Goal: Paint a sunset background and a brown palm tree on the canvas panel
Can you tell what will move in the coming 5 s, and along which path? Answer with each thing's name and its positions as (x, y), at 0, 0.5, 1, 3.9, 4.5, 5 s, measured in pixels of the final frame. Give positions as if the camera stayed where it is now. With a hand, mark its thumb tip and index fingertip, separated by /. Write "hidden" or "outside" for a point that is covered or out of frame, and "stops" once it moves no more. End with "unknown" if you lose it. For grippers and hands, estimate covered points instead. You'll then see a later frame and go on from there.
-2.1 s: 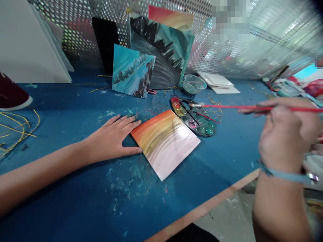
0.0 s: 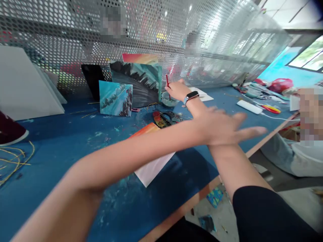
long red paintbrush: (168, 84) (178, 82) (176, 85) (199, 150) (191, 124) (182, 154)
left hand: (246, 151)/(219, 146) (190, 116)/(191, 120) (121, 154)/(119, 136) unknown
right hand: (162, 93)/(164, 89) (171, 83)/(172, 87) (174, 81)/(173, 90) (187, 179)/(178, 168) (190, 122)/(182, 125) (174, 157)/(166, 155)

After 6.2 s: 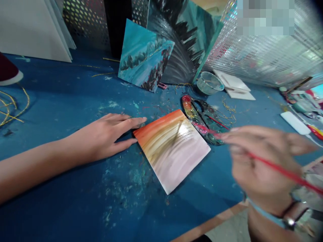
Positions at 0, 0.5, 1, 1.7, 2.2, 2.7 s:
long red paintbrush: (252, 157) (211, 192) (191, 198) (231, 193) (230, 190) (177, 200)
left hand: (135, 137)/(145, 120) (136, 136)/(144, 120) (131, 133)/(145, 119) stops
right hand: (228, 147)/(218, 145) (205, 184)/(192, 175) (188, 191)/(180, 188) (219, 164)/(206, 152) (203, 159)/(195, 152) (180, 188)/(173, 178)

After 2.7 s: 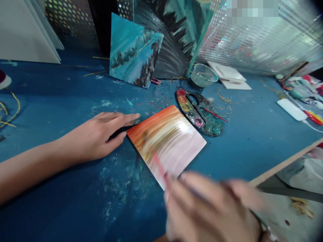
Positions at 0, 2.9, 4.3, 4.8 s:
long red paintbrush: (174, 192) (228, 188) (192, 194) (251, 179)
right hand: (177, 180)/(169, 170) (229, 171)/(213, 168) (205, 187)/(188, 188) unknown

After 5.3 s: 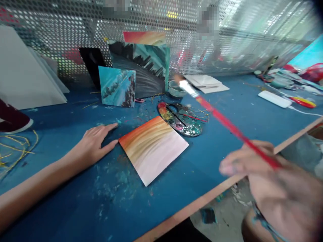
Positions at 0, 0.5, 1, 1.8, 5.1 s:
long red paintbrush: (237, 132) (254, 98) (214, 82) (207, 89) (209, 94)
left hand: (116, 140)/(117, 126) (124, 163)/(122, 146) (140, 186)/(145, 175) (144, 188)/(149, 175) unknown
right hand: (263, 167)/(231, 149) (242, 96)/(245, 96) (198, 86)/(199, 96) (191, 99)/(194, 107) (196, 100)/(198, 106)

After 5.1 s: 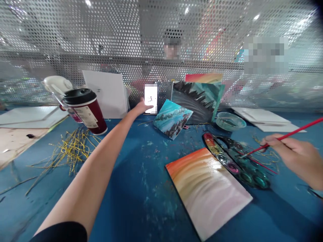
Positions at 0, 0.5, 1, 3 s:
right hand: (263, 140)/(261, 146) (261, 143)/(258, 148) (260, 144)/(255, 149) (256, 144)/(248, 148)

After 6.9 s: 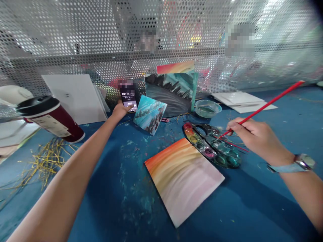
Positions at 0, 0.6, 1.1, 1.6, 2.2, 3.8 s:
long red paintbrush: (256, 113) (261, 111) (247, 113) (256, 110) (256, 109) (260, 108)
left hand: (131, 103)/(127, 100) (128, 89)/(125, 88) unknown
right hand: (232, 126)/(225, 131) (232, 124)/(226, 130) (225, 127)/(228, 138) (230, 123)/(227, 130) (230, 122)/(230, 133) (230, 121)/(231, 131)

